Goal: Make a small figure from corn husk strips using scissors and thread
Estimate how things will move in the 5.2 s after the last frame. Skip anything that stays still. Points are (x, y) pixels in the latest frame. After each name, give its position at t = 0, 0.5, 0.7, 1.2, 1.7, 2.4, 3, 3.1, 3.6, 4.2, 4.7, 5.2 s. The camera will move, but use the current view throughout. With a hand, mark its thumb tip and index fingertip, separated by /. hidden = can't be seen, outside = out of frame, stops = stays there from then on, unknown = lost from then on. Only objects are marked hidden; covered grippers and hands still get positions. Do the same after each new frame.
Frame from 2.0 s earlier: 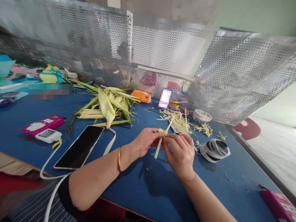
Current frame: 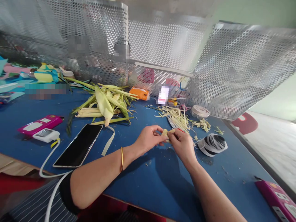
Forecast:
woven corn husk strip figure: (166, 133) (163, 132) (163, 133) (163, 133) (164, 135) (168, 146) (169, 150) (170, 149) (164, 137) (159, 125) stops
left hand: (170, 137)/(167, 135) (165, 134)/(160, 131) (164, 137)/(160, 132) (163, 136)/(160, 132) (164, 137)/(161, 133) (167, 150)/(166, 152) (179, 157)/(167, 158) (178, 157)/(168, 159) (172, 141)/(165, 147) (167, 129)/(164, 130) (169, 131)/(166, 131) (164, 127)/(162, 128)
right hand: (169, 132)/(171, 141) (170, 134)/(169, 135) (171, 131)/(167, 132) (168, 132)/(167, 137) (168, 135)/(166, 139) (169, 132)/(171, 138) (166, 131)/(167, 138) (167, 130)/(168, 137) (167, 130)/(170, 137) (156, 138)/(156, 144) (160, 136)/(161, 143) (155, 143)/(159, 149)

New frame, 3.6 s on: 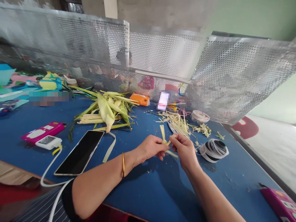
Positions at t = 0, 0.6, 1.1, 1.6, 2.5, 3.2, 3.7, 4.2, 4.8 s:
woven corn husk strip figure: (165, 143) (160, 131) (161, 133) (159, 132) (161, 133) (167, 153) (166, 144) (166, 149) (162, 132)
left hand: (174, 147)/(166, 153) (168, 135)/(165, 137) (170, 138)/(167, 137) (165, 133)/(163, 134) (165, 135)/(164, 136) (175, 154)/(173, 161) (174, 142)/(173, 151) (174, 149)/(172, 157) (166, 137)/(167, 135)
right hand: (168, 136)/(171, 143) (157, 145)/(157, 150) (161, 142)/(162, 150) (156, 149)/(161, 155) (167, 139)/(167, 143) (168, 139)/(171, 145) (176, 132)/(174, 135) (170, 135)/(170, 142) (163, 150)/(156, 146)

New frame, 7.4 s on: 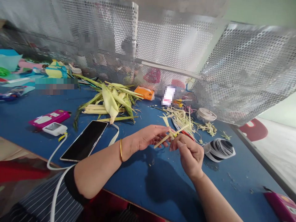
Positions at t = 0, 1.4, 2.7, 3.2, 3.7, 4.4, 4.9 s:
woven corn husk strip figure: (172, 133) (170, 143) (169, 141) (165, 123) (166, 128) stops
left hand: (175, 131)/(174, 135) (180, 147)/(172, 153) (178, 141)/(172, 147) (172, 127)/(171, 125) (172, 130)/(171, 127) (169, 131)/(169, 129) (169, 129)/(168, 129)
right hand: (177, 142)/(174, 154) (171, 134)/(171, 135) (174, 131)/(172, 137) (173, 131)/(171, 137) (163, 138)/(163, 148) (169, 133)/(170, 138) (175, 132)/(172, 138)

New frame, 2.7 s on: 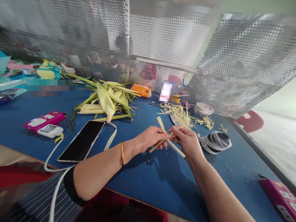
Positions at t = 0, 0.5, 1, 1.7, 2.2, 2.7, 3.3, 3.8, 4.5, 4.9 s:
woven corn husk strip figure: (166, 137) (162, 119) (162, 123) (163, 124) (162, 123) (166, 127) (165, 130) (163, 126) (169, 141) (164, 133)
left hand: (174, 136)/(169, 143) (168, 123)/(167, 121) (168, 125)/(168, 123) (166, 127)/(166, 125) (166, 125)/(165, 124) (168, 125)/(169, 127) (167, 129)/(168, 129) (167, 124)/(169, 127) (171, 143)/(168, 151) (166, 130)/(167, 137)
right hand: (170, 126)/(169, 132) (170, 126)/(168, 132) (160, 134)/(160, 144) (166, 128)/(167, 134) (172, 127)/(169, 133) (166, 132)/(166, 137) (170, 130)/(168, 137) (175, 124)/(171, 124) (167, 131)/(170, 137) (174, 129)/(172, 129)

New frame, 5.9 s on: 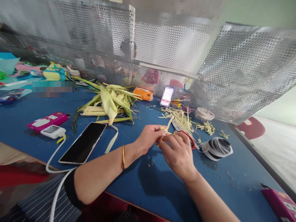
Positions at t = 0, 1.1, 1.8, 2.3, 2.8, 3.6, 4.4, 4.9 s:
woven corn husk strip figure: (165, 130) (164, 129) (170, 136) (165, 132) (167, 134) (167, 137) (173, 145) (170, 143)
left hand: (169, 133)/(170, 129) (166, 132)/(168, 130) (171, 137)/(172, 137) (166, 132)/(164, 130) (167, 136)/(165, 132) (170, 139)/(166, 137) (179, 149)/(171, 154) (174, 146)/(168, 151)
right hand: (164, 142)/(159, 141) (170, 137)/(165, 136) (173, 133)/(175, 142) (174, 133)/(171, 132) (171, 133)/(172, 136) (169, 133)/(169, 134) (170, 132)/(171, 138) (170, 131)/(170, 135)

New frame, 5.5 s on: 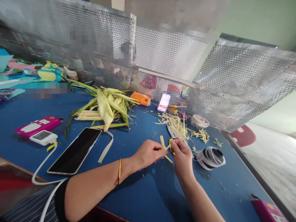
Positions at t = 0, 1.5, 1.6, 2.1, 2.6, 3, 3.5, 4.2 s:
woven corn husk strip figure: (165, 150) (161, 136) (159, 134) (161, 142) (160, 138) (160, 141) (165, 154) (163, 148)
left hand: (169, 151)/(161, 160) (169, 141)/(165, 142) (168, 141)/(164, 140) (166, 145)/(165, 141) (166, 140)/(162, 145) (167, 141)/(163, 146) (175, 153)/(165, 162) (170, 146)/(164, 155)
right hand: (171, 140)/(172, 148) (163, 144)/(161, 149) (162, 146)/(161, 155) (168, 140)/(166, 141) (162, 144)/(161, 147) (167, 145)/(164, 148) (165, 145)/(165, 150) (172, 139)/(168, 141)

